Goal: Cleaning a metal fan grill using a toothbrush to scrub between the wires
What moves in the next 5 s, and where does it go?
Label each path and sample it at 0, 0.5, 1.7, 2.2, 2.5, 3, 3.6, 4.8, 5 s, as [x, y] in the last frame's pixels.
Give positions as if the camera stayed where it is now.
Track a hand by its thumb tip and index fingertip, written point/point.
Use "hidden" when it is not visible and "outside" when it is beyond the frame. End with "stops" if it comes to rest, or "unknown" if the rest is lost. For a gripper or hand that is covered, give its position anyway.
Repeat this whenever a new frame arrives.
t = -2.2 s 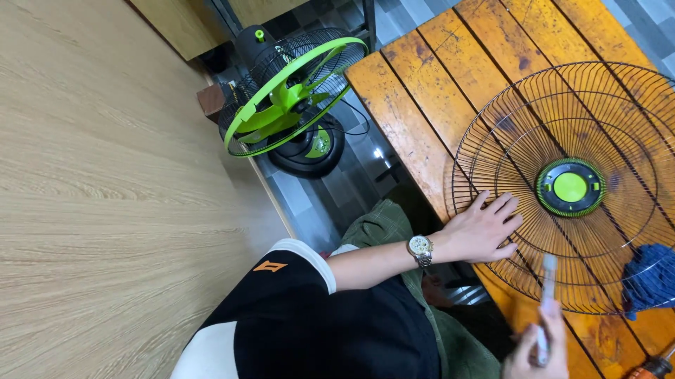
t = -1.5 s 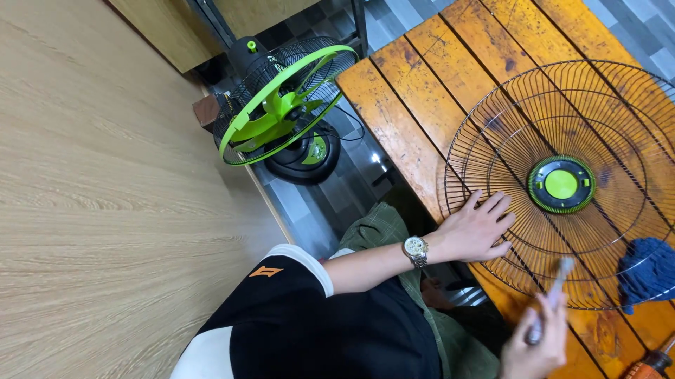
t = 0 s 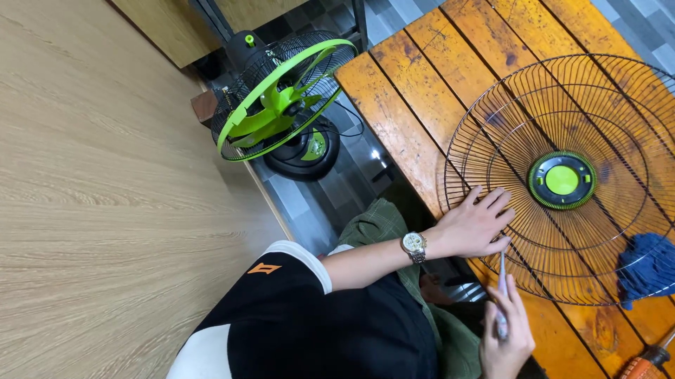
round wire fan grill with green hub: [562, 180] [567, 186] [589, 190] [580, 188] [579, 187] [581, 188] [581, 198] stops
lavender toothbrush: [502, 292] [520, 299] [548, 301] [577, 318] [585, 327] [549, 304] [587, 324] [544, 296] [537, 287]
left hand: [511, 242]/[509, 213] [512, 243]/[512, 217] [527, 248]/[527, 221] [522, 246]/[521, 219] [520, 245]/[520, 219] [520, 246]/[520, 220] [510, 234]/[516, 205] [530, 285]/[536, 250] [525, 268]/[532, 243]
right hand: [495, 304]/[498, 288] [515, 316]/[512, 304] [535, 314]/[538, 301] [555, 329]/[559, 317] [561, 338]/[568, 326] [542, 322]/[544, 310] [565, 336]/[571, 324] [523, 307]/[529, 295] [518, 300]/[524, 287]

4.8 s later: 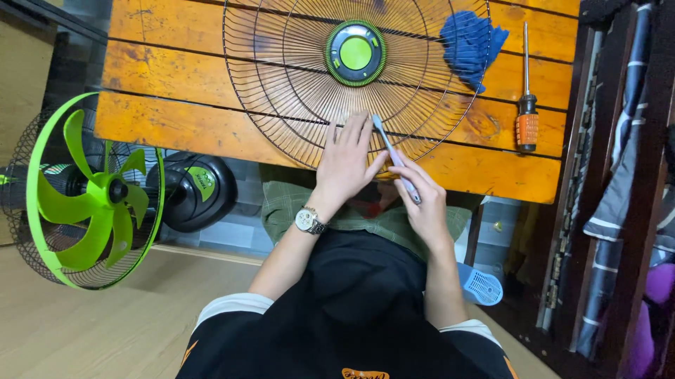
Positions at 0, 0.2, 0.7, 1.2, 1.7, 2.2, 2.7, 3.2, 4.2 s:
lavender toothbrush: [395, 158] [384, 157] [426, 157] [418, 146] [400, 157] [421, 162] [421, 163] [402, 159] [414, 172]
left hand: [388, 154]/[372, 122] [372, 146]/[364, 120] [364, 142]/[358, 117] stops
right hand: [392, 180]/[386, 168] [382, 180]/[375, 166] [423, 179]/[416, 164] [413, 170]/[408, 155] [402, 181]/[395, 166] [419, 185]/[415, 171] [421, 185]/[415, 169] [404, 180]/[397, 165] [419, 188]/[413, 173]

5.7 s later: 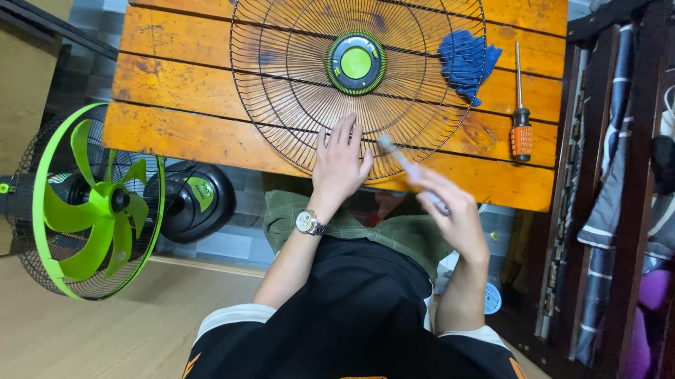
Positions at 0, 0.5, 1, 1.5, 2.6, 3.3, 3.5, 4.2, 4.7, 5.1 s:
lavender toothbrush: [413, 173] [408, 173] [402, 163] [433, 137] [438, 163] [407, 173] [425, 157] [413, 165] [430, 166] [413, 173]
right hand: [416, 196]/[408, 181] [411, 194]/[404, 179] [401, 187]/[393, 171] [427, 161]/[422, 144] [432, 188]/[427, 170] [407, 195]/[398, 179] [418, 185]/[411, 167] [412, 191]/[406, 175] [424, 189]/[419, 172] [413, 194]/[406, 180]

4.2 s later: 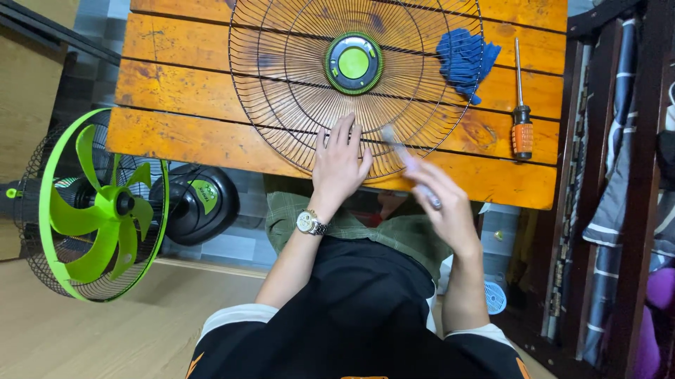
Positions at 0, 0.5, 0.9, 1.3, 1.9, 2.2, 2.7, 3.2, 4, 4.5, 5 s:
round wire fan grill with green hub: [353, 63] [353, 63] [354, 64] [352, 64] [353, 63] [354, 64] [365, 71] [369, 73] [367, 73] [377, 79] [369, 74]
lavender toothbrush: [411, 165] [428, 165] [411, 173] [406, 168] [433, 160] [404, 186] [420, 179] [443, 154] [446, 154] [421, 178] [447, 154]
left hand: [368, 150]/[360, 127] [367, 151]/[359, 127] [367, 150]/[360, 127] [367, 151]/[360, 128] [367, 150]/[360, 128] [367, 151]/[359, 127] [350, 145]/[340, 123] [346, 145]/[336, 121] stops
right hand: [411, 190]/[405, 174] [423, 189]/[418, 172] [412, 194]/[404, 179] [407, 189]/[400, 172] [427, 184]/[422, 167] [403, 204]/[394, 189] [424, 197]/[423, 181] [436, 185]/[444, 155] [435, 181]/[439, 154] [410, 203]/[415, 176] [434, 182]/[436, 156]

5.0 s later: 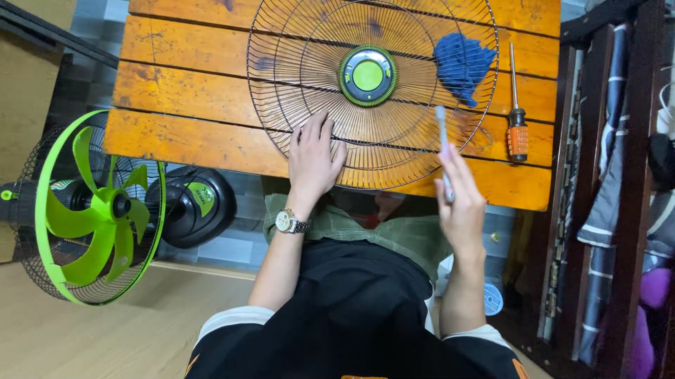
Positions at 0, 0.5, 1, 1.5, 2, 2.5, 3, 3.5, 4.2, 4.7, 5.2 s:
lavender toothbrush: [445, 154] [389, 197] [422, 175] [440, 155] [438, 161] [418, 179] [410, 175] [408, 171] [396, 178] [406, 179] [410, 171]
right hand: [432, 182]/[434, 156] [389, 215]/[385, 192] [413, 200]/[413, 179] [429, 184]/[425, 169] [426, 191]/[421, 175] [412, 205]/[404, 190] [406, 202]/[398, 190] [401, 198]/[395, 185] [389, 202]/[385, 190] [400, 203]/[395, 193] [406, 193]/[399, 185]

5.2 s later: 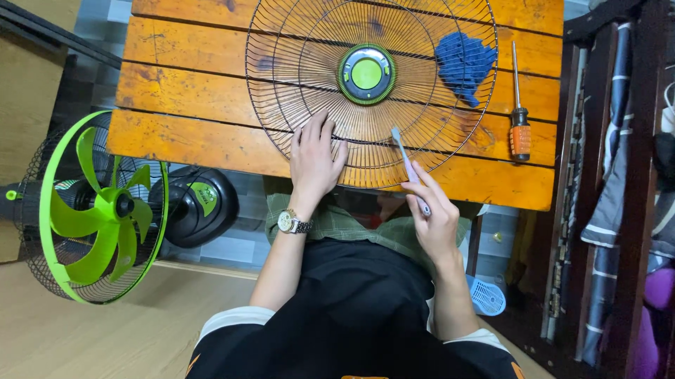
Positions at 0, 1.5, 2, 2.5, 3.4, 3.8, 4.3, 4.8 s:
round wire fan grill with green hub: [366, 74] [365, 76] [365, 75] [365, 75] [367, 78] [345, 73] [346, 72] [354, 70]
lavender toothbrush: [411, 172] [426, 174] [424, 179] [417, 194] [435, 171] [413, 165] [390, 173] [421, 159]
left hand: [344, 143]/[334, 124] [345, 144]/[334, 124] [344, 143]/[334, 125] [344, 144]/[334, 125] [342, 144]/[331, 124] [319, 141]/[308, 120] [375, 162]/[365, 135] [367, 161]/[356, 138]
right hand: [408, 193]/[401, 186] [422, 199]/[417, 191] [422, 205]/[416, 199] [427, 210]/[418, 207] [434, 195]/[428, 189] [412, 189]/[407, 185] [387, 196]/[382, 189] [419, 187]/[412, 179]

